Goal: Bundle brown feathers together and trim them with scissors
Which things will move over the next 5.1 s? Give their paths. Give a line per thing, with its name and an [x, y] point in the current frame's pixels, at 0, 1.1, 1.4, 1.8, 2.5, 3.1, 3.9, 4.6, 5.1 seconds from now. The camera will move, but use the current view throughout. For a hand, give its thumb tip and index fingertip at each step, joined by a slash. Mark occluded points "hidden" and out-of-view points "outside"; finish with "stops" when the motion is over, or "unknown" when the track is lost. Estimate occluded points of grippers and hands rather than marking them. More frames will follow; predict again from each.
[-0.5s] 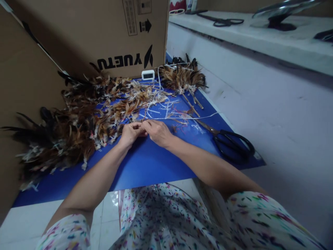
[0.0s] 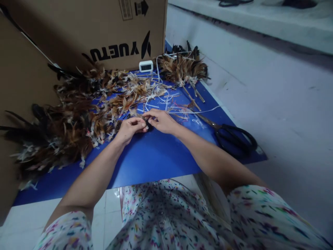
right hand: [150, 121]/[142, 118] [147, 122]/[146, 124] [147, 123]/[146, 125] [144, 123]/[145, 123] [147, 122]/[144, 123] [148, 125]/[144, 121] [147, 127]/[146, 126] [145, 120]/[147, 122] [146, 123]/[147, 122]

